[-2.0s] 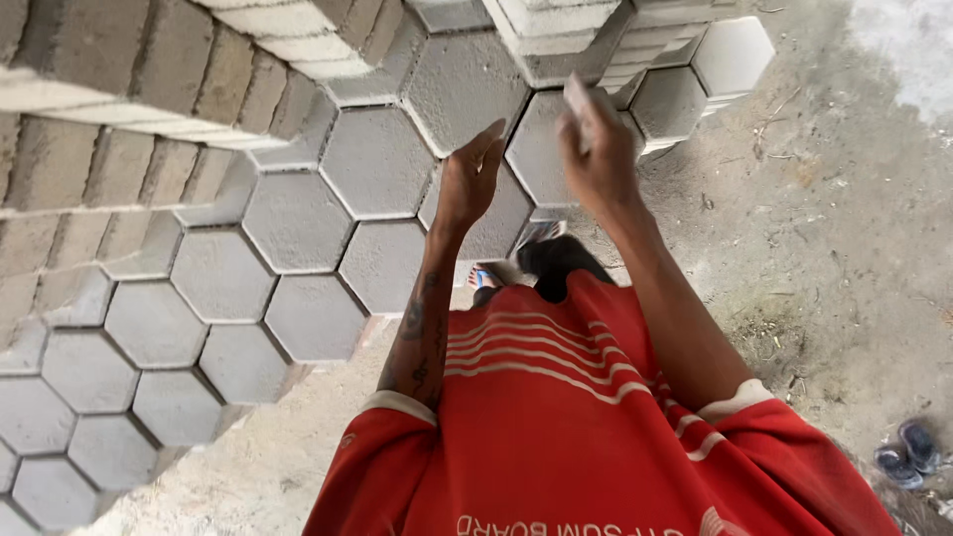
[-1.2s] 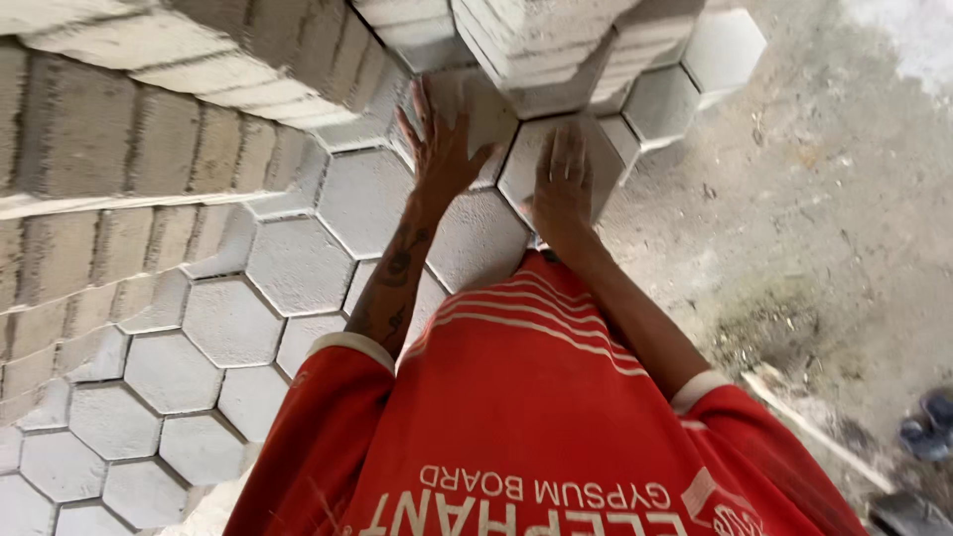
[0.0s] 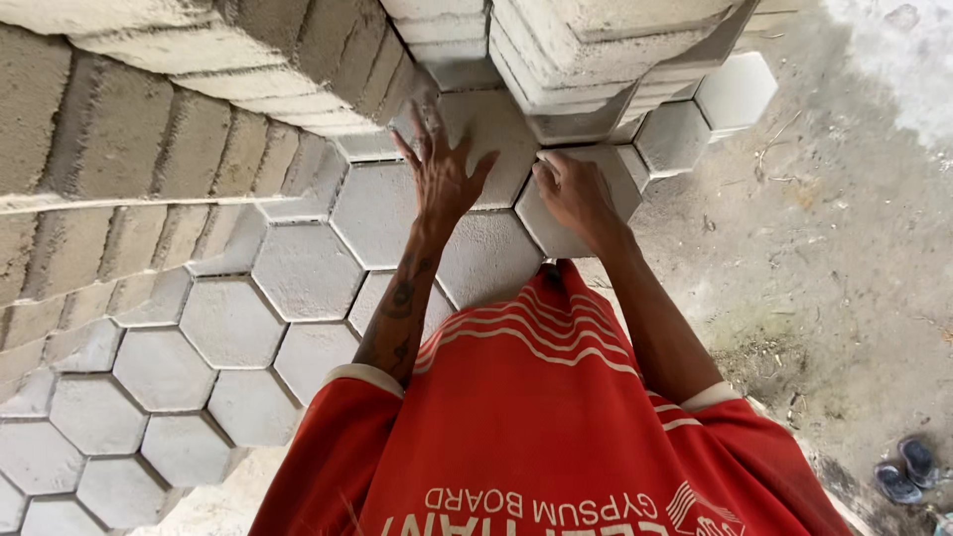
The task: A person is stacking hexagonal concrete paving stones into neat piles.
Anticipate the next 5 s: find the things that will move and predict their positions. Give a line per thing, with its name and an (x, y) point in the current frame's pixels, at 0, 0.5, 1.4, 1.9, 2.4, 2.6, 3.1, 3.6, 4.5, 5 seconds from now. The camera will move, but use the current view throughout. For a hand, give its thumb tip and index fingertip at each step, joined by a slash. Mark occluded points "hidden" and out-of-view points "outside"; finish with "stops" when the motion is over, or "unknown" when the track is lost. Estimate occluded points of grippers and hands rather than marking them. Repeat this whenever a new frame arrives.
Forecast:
gray hexagonal concrete paver: (578, 201) (578, 201) (578, 201) (586, 203) (601, 230) (602, 225) (609, 228) (457, 162) (445, 103) (445, 107)
left hand: (499, 153)/(468, 115) (543, 210)/(514, 148) (549, 211)/(515, 152) (568, 214)/(568, 179) (573, 212)/(567, 174) (570, 207)/(547, 182) (587, 219)/(553, 200) (420, 159)/(394, 148) (398, 139)/(407, 153) (404, 139)/(405, 138)
right hand: (539, 168)/(540, 156) (563, 164)/(561, 152) (560, 154)/(558, 144) (615, 161)/(618, 169) (651, 232)/(651, 225) (650, 246)/(658, 232) (650, 242)/(669, 217) (493, 163)/(536, 144) (497, 132)/(512, 133) (502, 144)/(517, 140)

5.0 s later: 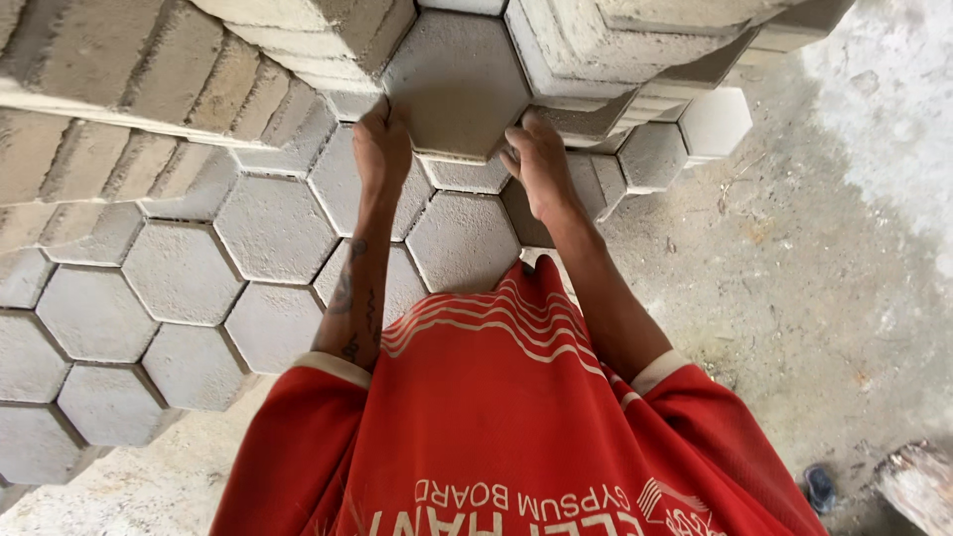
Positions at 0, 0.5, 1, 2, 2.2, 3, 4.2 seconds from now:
gray hexagonal concrete paver: (456, 85) (451, 77) (452, 125) stops
gray hexagonal concrete paver: (533, 211) (533, 211) (533, 211) (533, 211) (533, 211) (533, 211) (591, 248)
left hand: (407, 111)/(408, 110) (464, 165)/(403, 131) (513, 285)/(515, 272) (561, 313)/(563, 305) (562, 304)/(563, 296) (561, 289)/(563, 279) (586, 276)/(585, 280)
right hand: (506, 133)/(521, 132) (523, 157)/(529, 132) (603, 280)/(596, 265) (582, 214)/(562, 211) (589, 220)/(580, 221) (619, 188)/(634, 199) (626, 231)/(626, 213)

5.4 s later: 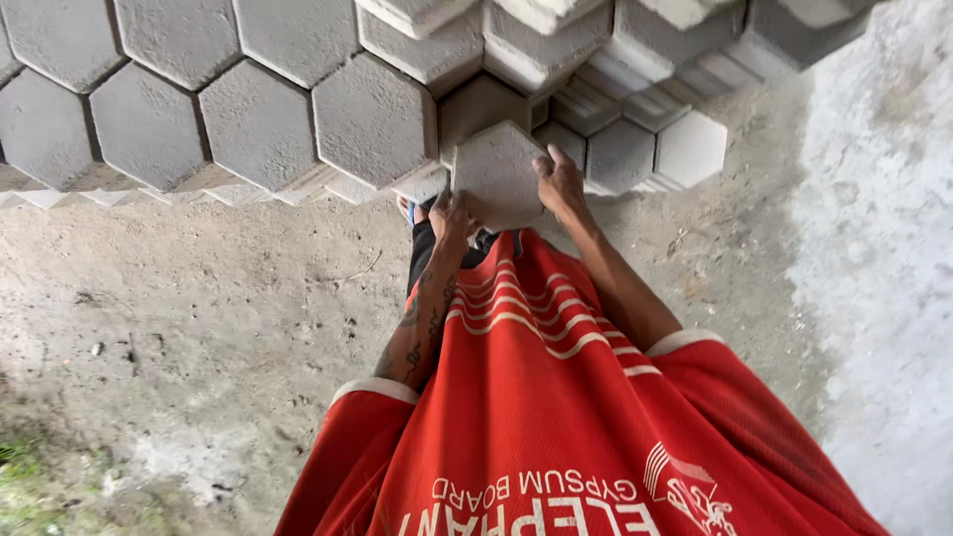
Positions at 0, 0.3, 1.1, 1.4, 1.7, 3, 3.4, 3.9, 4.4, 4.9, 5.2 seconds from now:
gray hexagonal concrete paver: (500, 174) (499, 177) (372, 8) outside outside outside stops
gray hexagonal concrete paver: (479, 106) (479, 106) (479, 106) (479, 106) (479, 106) (479, 106) (479, 106) (473, 139) (480, 168) (484, 170) (487, 177)
left hand: (458, 189)/(448, 185) (460, 189)/(448, 186) outside (307, 4)/outside (345, 43)/outside (361, 59)/(335, 11) (437, 179)/(448, 165) (444, 229)/(442, 223) (467, 184)/(470, 198) (466, 204)/(445, 195) (464, 203)/(449, 197)
right hand: (538, 159)/(550, 146) (540, 158)/(553, 147) (416, 22)/(466, 13) (398, 25)/outside (377, 58)/(439, 22) (429, 56)/(463, 26) (509, 147)/(526, 136) (496, 141)/(528, 141) (508, 156)/(521, 145) (502, 144)/(519, 114) (502, 160)/(511, 146)

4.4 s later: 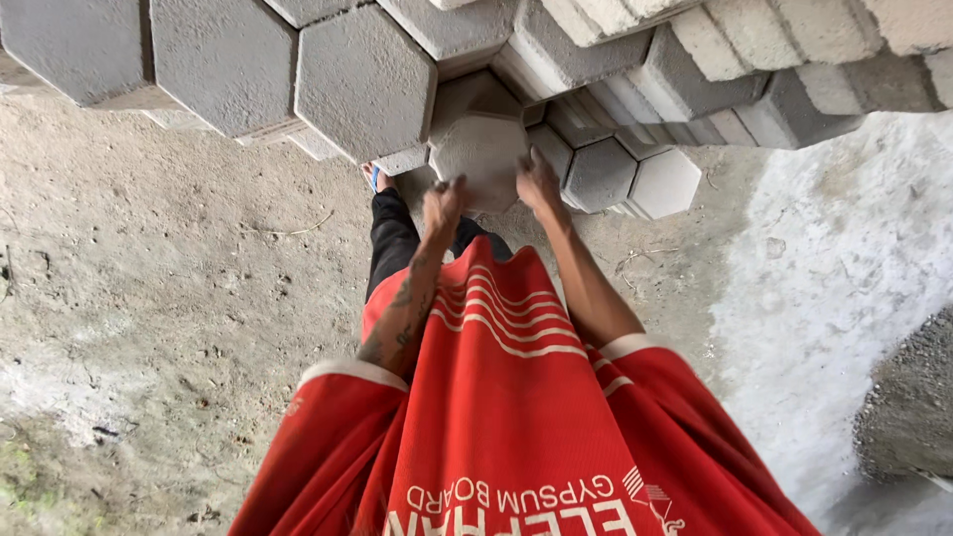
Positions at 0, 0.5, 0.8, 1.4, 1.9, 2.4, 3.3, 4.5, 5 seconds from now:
gray hexagonal concrete paver: (479, 162) (486, 170) (487, 178) (464, 182) outside outside outside outside outside
left hand: (459, 173)/(458, 187) (455, 195)/(433, 178) (453, 193)/(436, 182) (393, 138)/(390, 126) outside outside outside outside outside
right hand: (513, 157)/(526, 147) (512, 145)/(535, 116) (505, 160)/(516, 145) (539, 166)/(571, 142) outside outside outside (429, 31)/outside outside

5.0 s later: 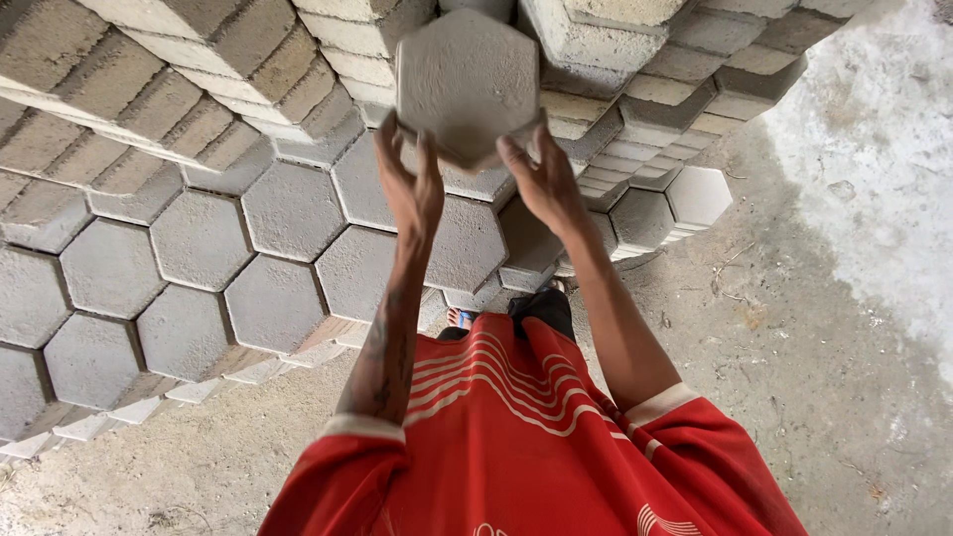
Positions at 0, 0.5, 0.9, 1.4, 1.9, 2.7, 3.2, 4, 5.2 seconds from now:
gray hexagonal concrete paver: (468, 86) (470, 92) (471, 95) (478, 66) (468, 39) (462, 33) (466, 53) (480, 60) (480, 60)
left hand: (419, 129)/(395, 108) (414, 115)/(390, 78) (451, 171)/(391, 123) (464, 149)/(409, 101) (457, 126)/(400, 79) (437, 119)/(395, 71) (429, 127)/(402, 90) (470, 204)/(465, 178) (539, 295)/(533, 297)
right hand: (501, 141)/(527, 105) (458, 179)/(516, 124) (509, 175)/(544, 137) (486, 153)/(537, 110) (474, 126)/(529, 88) (472, 120)/(523, 82) (480, 126)/(509, 115) (530, 172)/(526, 148) (588, 243)/(585, 238)

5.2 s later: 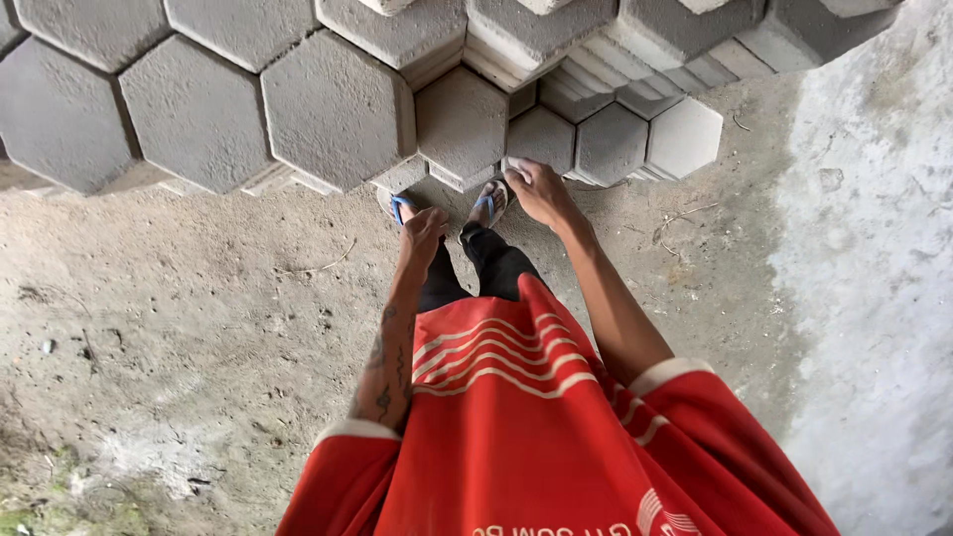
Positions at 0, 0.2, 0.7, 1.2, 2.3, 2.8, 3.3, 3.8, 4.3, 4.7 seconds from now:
gray hexagonal concrete paver: (462, 122) (462, 122) (461, 121) (471, 132) (485, 145) (474, 166) (448, 196) outside outside outside
left hand: (439, 210)/(438, 206) (444, 199)/(448, 209) (449, 172)/(435, 171) (468, 141)/(435, 144) (463, 165)/(435, 153) (463, 167)/(436, 159) (372, 214)/(362, 196) outside outside outside
right hand: (504, 173)/(509, 162) (504, 159)/(517, 151) (494, 116)/(492, 126) (512, 150)/(505, 144) (525, 134)/(537, 106) (509, 142)/(518, 130) (499, 203)/(537, 184) outside outside outside

